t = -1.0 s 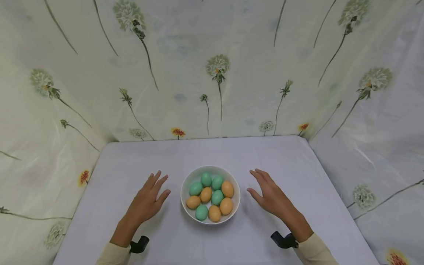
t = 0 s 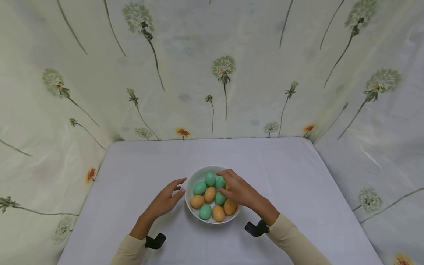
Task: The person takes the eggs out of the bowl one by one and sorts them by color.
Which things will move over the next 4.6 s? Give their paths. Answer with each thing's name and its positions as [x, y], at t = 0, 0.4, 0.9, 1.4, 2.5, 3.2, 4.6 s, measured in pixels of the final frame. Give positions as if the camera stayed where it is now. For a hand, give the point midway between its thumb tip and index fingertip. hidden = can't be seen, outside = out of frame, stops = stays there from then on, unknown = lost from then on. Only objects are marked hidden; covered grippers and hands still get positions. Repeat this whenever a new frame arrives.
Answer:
right hand: [225, 181] [219, 181] [215, 182] [210, 188] [205, 197] stops

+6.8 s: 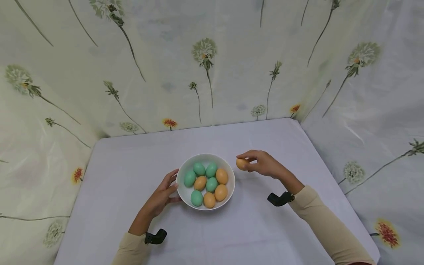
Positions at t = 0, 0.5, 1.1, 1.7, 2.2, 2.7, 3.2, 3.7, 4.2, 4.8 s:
orange egg: [242, 163] [246, 167] stops
right hand: [247, 161] [251, 165] [250, 165] [250, 161] [236, 159] [220, 162] [210, 171] [205, 176] [203, 183] [205, 186]

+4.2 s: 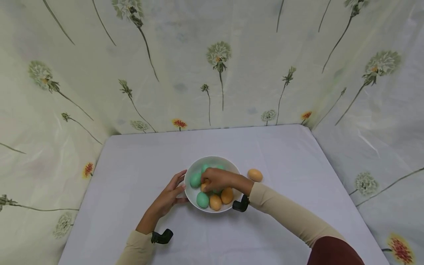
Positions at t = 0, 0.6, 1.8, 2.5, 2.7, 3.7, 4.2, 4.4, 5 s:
orange egg: [205, 186] [206, 188] [208, 188] [209, 188] [209, 186] [253, 162] [266, 164] [266, 166] [266, 172]
right hand: [211, 185] [213, 188] [215, 192] [215, 189] [215, 188] [254, 163] [267, 163] [268, 165] [268, 169]

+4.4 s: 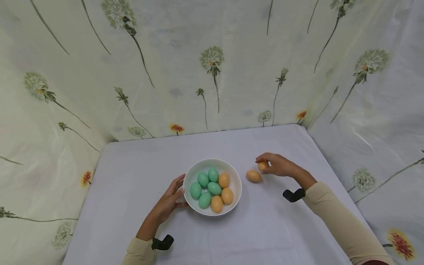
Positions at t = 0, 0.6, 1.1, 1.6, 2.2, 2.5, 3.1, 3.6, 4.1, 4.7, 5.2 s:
right hand: [265, 165] [266, 170] [265, 172] [266, 170] [253, 164] [241, 166] [229, 178] [228, 182] stops

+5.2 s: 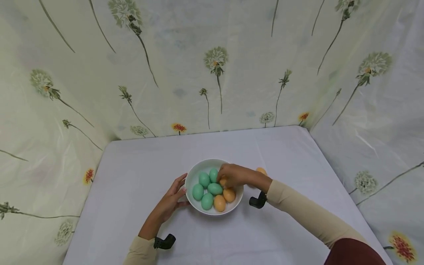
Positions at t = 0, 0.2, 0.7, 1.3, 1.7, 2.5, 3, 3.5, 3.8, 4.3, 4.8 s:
orange egg: [224, 182] [227, 179] [246, 165] [271, 167] [274, 172] stops
right hand: [230, 183] [232, 181] [250, 167] [274, 167] [276, 171] [275, 172] [277, 172] [277, 168] [269, 166] [250, 170] [237, 179]

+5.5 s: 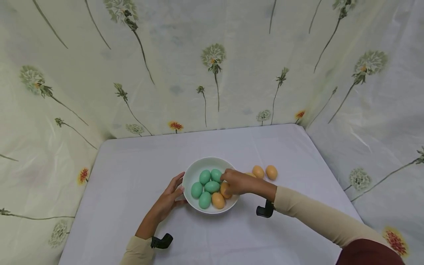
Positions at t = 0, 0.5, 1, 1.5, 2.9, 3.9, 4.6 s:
orange egg: [225, 190] [223, 191] [223, 191] [224, 185] [283, 167] [282, 173] [282, 173]
right hand: [232, 186] [231, 191] [230, 191] [231, 184] [285, 165] [284, 170] [284, 170]

